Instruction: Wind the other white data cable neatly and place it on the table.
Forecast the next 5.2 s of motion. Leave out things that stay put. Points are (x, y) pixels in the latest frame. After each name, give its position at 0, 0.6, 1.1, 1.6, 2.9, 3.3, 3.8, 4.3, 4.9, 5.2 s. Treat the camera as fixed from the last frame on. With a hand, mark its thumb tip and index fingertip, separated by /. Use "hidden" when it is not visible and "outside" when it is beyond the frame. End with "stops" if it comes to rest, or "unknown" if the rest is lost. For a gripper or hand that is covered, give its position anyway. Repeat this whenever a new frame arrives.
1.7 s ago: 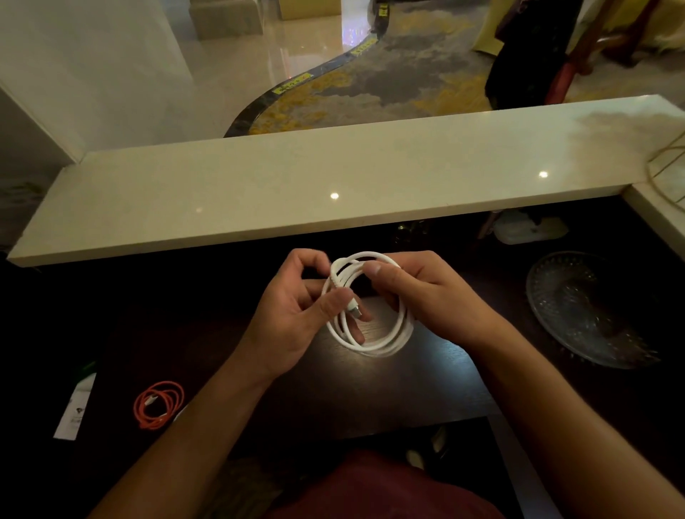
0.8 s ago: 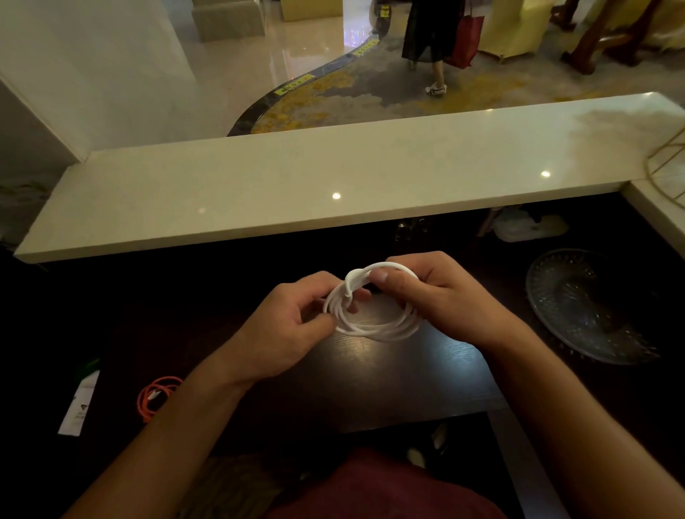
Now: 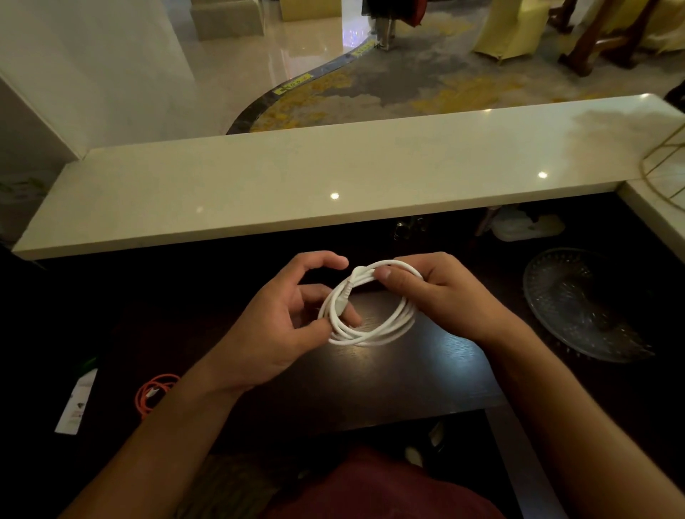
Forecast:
thick white data cable: (370, 303) (373, 297) (360, 302) (362, 320) (366, 319) (337, 305) (335, 305) (332, 285) (326, 280) (326, 282)
left hand: (343, 322)/(346, 261) (343, 297)/(346, 263) (317, 262)/(327, 269) (319, 264)/(329, 274) (360, 289)/(373, 298) (322, 264)/(315, 299) (325, 260)/(305, 300) (317, 247)/(332, 277) (309, 251)/(318, 274) (312, 259)/(315, 278)
right hand: (382, 263)/(370, 281) (383, 261)/(378, 286) (366, 294)/(362, 281) (368, 306)/(344, 271) (361, 290)/(344, 286) (387, 267)/(383, 273) (392, 264)/(394, 262) (356, 271)/(332, 293) (348, 305)/(337, 272) (348, 294)/(341, 280)

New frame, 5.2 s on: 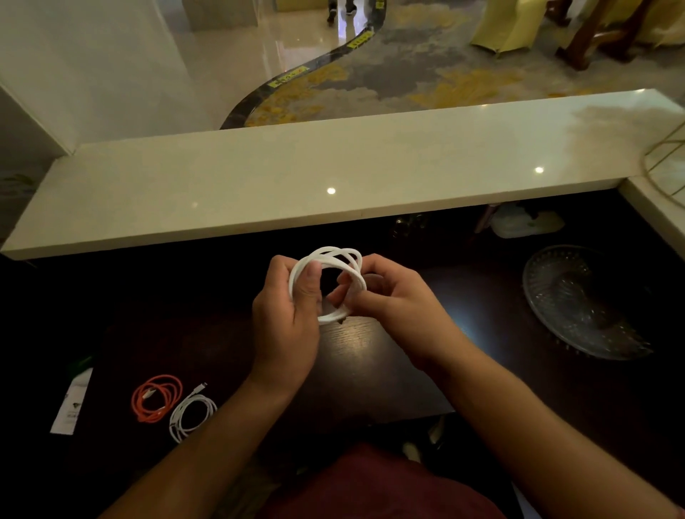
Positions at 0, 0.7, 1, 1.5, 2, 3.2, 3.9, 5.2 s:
thick white data cable: (327, 285) (323, 279) (328, 281) (306, 276) (321, 282) (319, 289) (324, 295) (309, 286)
left hand: (313, 261)/(317, 281) (304, 250)/(320, 274) (308, 254)/(322, 276) (269, 243)/(294, 262) (318, 262)/(332, 254) (314, 255)/(322, 279) (318, 250)/(325, 288) (304, 283)/(311, 273)
right hand: (350, 296)/(343, 282) (338, 299)/(332, 239) (335, 272)/(328, 269) (382, 258)/(353, 261) (356, 261)/(347, 251) (339, 303)/(329, 307) (336, 309)/(327, 304) (320, 331)/(324, 317)

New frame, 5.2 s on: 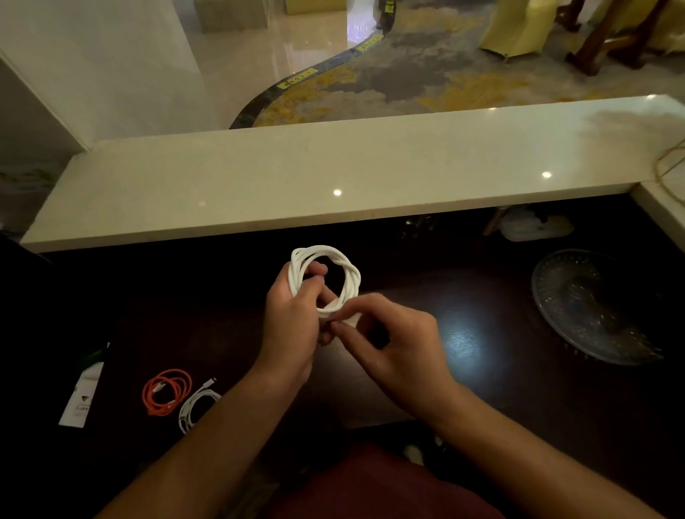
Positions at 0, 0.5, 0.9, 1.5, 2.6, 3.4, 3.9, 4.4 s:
thick white data cable: (324, 281) (326, 284) (316, 283) (307, 277) (331, 243) (351, 250) (345, 249) (328, 243)
left hand: (318, 279)/(325, 269) (328, 276)/(335, 273) (310, 266)/(321, 269) (295, 263)/(307, 258) (324, 254)/(337, 244) (345, 276)/(360, 232) (332, 269)/(354, 236) (324, 262)/(343, 245)
right hand: (335, 326)/(339, 312) (321, 335)/(332, 310) (344, 312)/(332, 278) (366, 317)/(350, 261) (352, 298)/(347, 316) (375, 263)/(371, 252) (385, 260)/(390, 235) (374, 298)/(371, 288)

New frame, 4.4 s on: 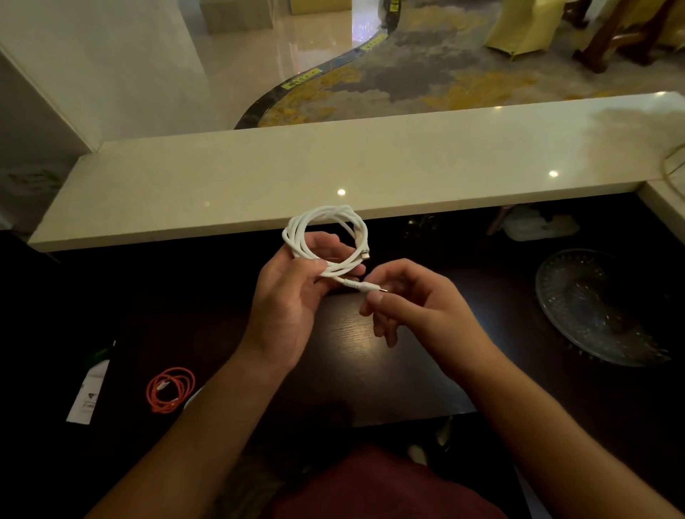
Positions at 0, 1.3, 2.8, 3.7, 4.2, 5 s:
thick white data cable: (326, 243) (210, 381) (191, 407) (196, 404) stops
coiled orange data cable: (170, 390) (170, 390) (170, 390) (156, 378) (185, 398) (191, 403)
left hand: (323, 262)/(341, 244) (192, 395)/(199, 374) (169, 415)/(170, 418) (137, 393)/(134, 384) (163, 414)/(158, 404) (167, 415)/(167, 411)
right hand: (373, 298)/(370, 288) (242, 370)/(240, 367) (209, 375)/(217, 365) (170, 371)/(173, 359) (206, 388)/(204, 378) (223, 384)/(222, 364)

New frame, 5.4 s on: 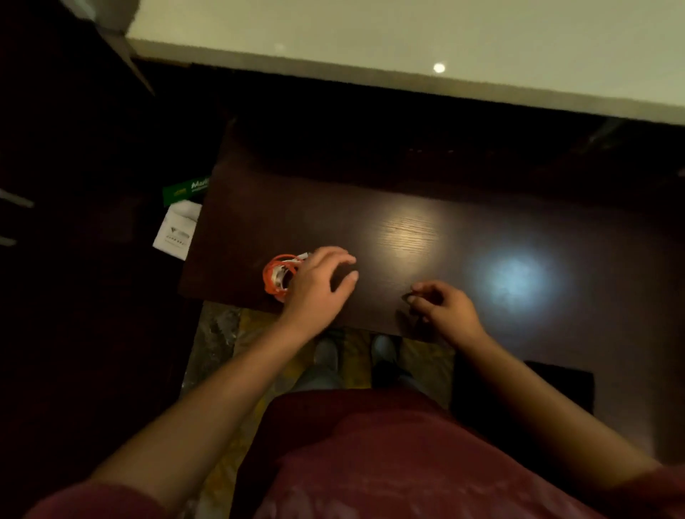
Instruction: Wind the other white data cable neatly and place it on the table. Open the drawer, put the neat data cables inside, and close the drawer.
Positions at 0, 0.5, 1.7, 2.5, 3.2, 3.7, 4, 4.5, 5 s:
dark wooden drawer: hidden (375, 333) (364, 323) (367, 380) (357, 387) stops
left hand: (352, 273)/(351, 261) (399, 310)/(407, 263) (397, 309)/(413, 267) (395, 307)/(410, 267) (396, 308)/(409, 268) (300, 280)/(298, 226) (270, 263)/(255, 215) (277, 274)/(265, 237) (277, 275)/(272, 252)
right hand: (408, 304)/(411, 294) (426, 334)/(441, 309) (383, 335)/(378, 334) (373, 432)/(366, 429) (369, 465)/(370, 463) (358, 364)/(391, 331) (315, 289)/(348, 260) (294, 267)/(319, 252) (290, 284)/(311, 267)

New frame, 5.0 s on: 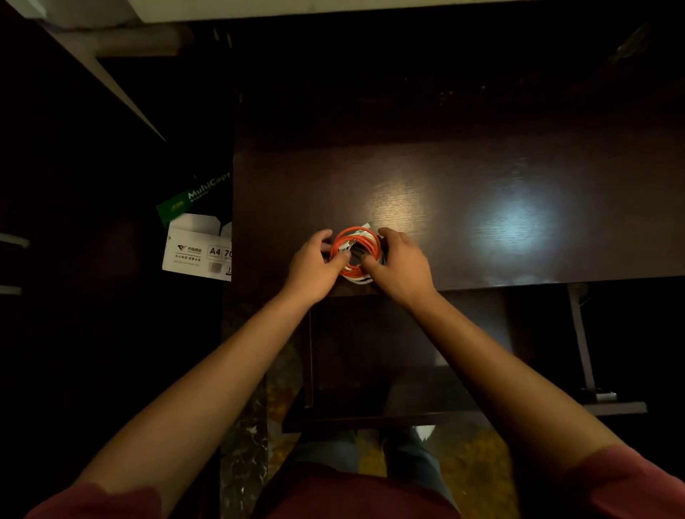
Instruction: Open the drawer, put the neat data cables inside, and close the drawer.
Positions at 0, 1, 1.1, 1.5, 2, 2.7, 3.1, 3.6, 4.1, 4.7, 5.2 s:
thick white data cable: (358, 258) (362, 262) (363, 262) (370, 260) (416, 249) (518, 362) (566, 470) (515, 401) (464, 361) (431, 347) (428, 344)
coiled orange data cable: (356, 251) (361, 257) (361, 257) (368, 253) (415, 242) (517, 351) (564, 455) (511, 390) (461, 354) (429, 343) (425, 342)
left hand: (346, 252)/(329, 230) (347, 261)/(351, 243) (347, 260)/(350, 243) (353, 258)/(358, 242) (395, 242)/(393, 222) (482, 335)/(495, 311) (520, 429)/(536, 412) (486, 380)/(487, 358) (450, 353)/(452, 343) (418, 339)/(419, 328) (415, 339)/(414, 326)
right hand: (364, 257)/(378, 236) (367, 271)/(375, 242) (367, 272)/(376, 242) (376, 265)/(385, 237) (420, 253)/(437, 221) (514, 360)/(543, 312) (557, 459)/(583, 404) (513, 404)/(532, 371) (465, 356)/(472, 341) (433, 351)/(439, 337) (433, 344)/(435, 333)

